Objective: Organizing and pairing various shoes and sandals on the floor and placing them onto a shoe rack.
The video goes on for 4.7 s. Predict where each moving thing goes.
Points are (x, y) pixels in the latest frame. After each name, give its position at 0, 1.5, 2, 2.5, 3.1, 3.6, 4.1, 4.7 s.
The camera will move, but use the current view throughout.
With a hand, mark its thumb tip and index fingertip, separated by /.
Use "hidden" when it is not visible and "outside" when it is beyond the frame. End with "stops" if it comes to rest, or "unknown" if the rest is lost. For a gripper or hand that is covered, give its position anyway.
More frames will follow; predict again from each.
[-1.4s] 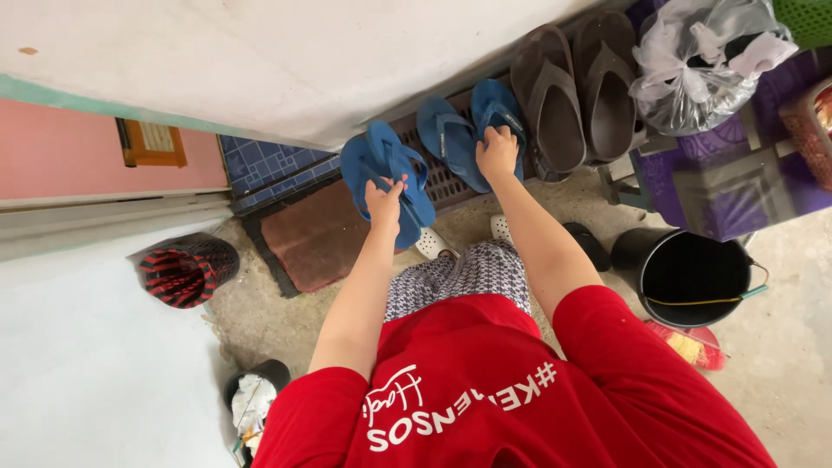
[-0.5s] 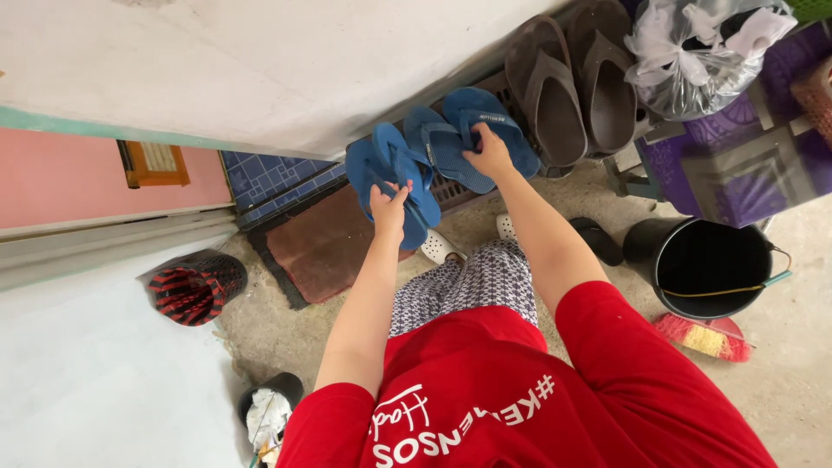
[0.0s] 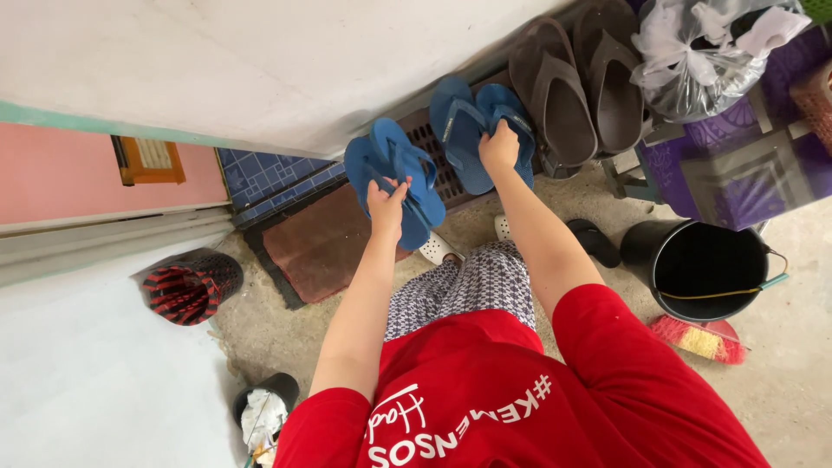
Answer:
pair of blue flip-flops: (394, 182) (492, 131) (438, 153) stops
blue flip-flop: (508, 130) hidden (482, 186) stops
blue flip-flop: (462, 134) hidden (444, 187) stops
black flip-flop: hidden hidden (498, 314) (498, 314) (467, 303) (462, 297) (455, 297) (458, 282)
black flip-flop: (594, 242) (594, 242) (594, 242) (594, 242) (594, 242) (526, 252) (486, 246) (475, 246)
left hand: (406, 184)/(393, 181) (499, 172)/(484, 157) (492, 251)/(487, 240) (478, 293)/(476, 288) (458, 289)/(457, 282) (466, 291)/(459, 283) (462, 297)/(455, 292) (466, 282)/(461, 277)
right hand: (484, 132)/(498, 124) (538, 173)/(558, 143) (510, 281)/(523, 256) (542, 308)/(548, 295) (541, 282)/(550, 270) (517, 255)/(521, 254) (473, 247)/(483, 246) (465, 252)/(467, 245)

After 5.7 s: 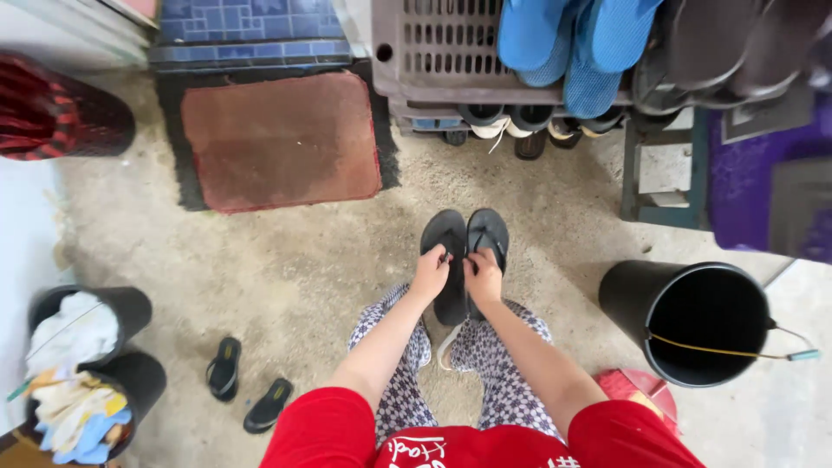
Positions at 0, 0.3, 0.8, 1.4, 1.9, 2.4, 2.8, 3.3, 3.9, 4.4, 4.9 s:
black flip-flop: (446, 263) (439, 324) (454, 395) (520, 278) (694, 195) stops
black flip-flop: (487, 254) (482, 282) (576, 359) (630, 264) (552, 261) (794, 197) stops
small black flip-flop with gold label: (225, 368) (225, 368) (225, 368) (225, 368) (225, 368) (225, 368) (225, 368) (225, 368) (225, 368) outside outside
small black flip-flop with gold label: (268, 406) (268, 406) (268, 406) (268, 406) (268, 406) (268, 406) (268, 406) (268, 406) (268, 406) outside outside
left hand: (446, 260)/(445, 259) (445, 313)/(436, 300) (443, 376)/(413, 315) (461, 463)/(408, 410) (362, 466)/(300, 426) outside outside outside outside outside outside
right hand: (463, 260)/(470, 253) (472, 286)/(479, 281) (507, 338)/(530, 338) (560, 246)/(598, 236) (478, 293)/(492, 254) outside outside outside outside outside outside

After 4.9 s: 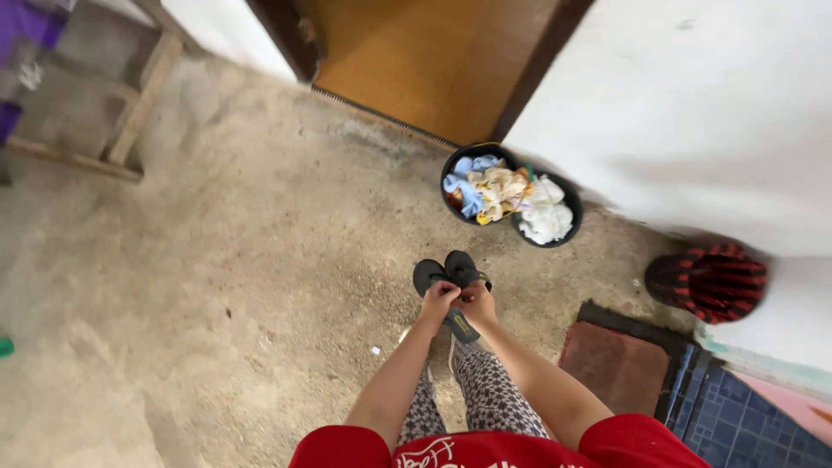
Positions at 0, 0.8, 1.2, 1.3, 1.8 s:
small black flip-flop with gold label: (467, 277) outside outside outside outside
small black flip-flop with gold label: (442, 298) (701, 464) outside outside outside
left hand: (461, 286)/(459, 286) (698, 426)/(692, 423) outside outside outside
right hand: (450, 300)/(459, 295) (698, 454)/(708, 457) outside outside outside

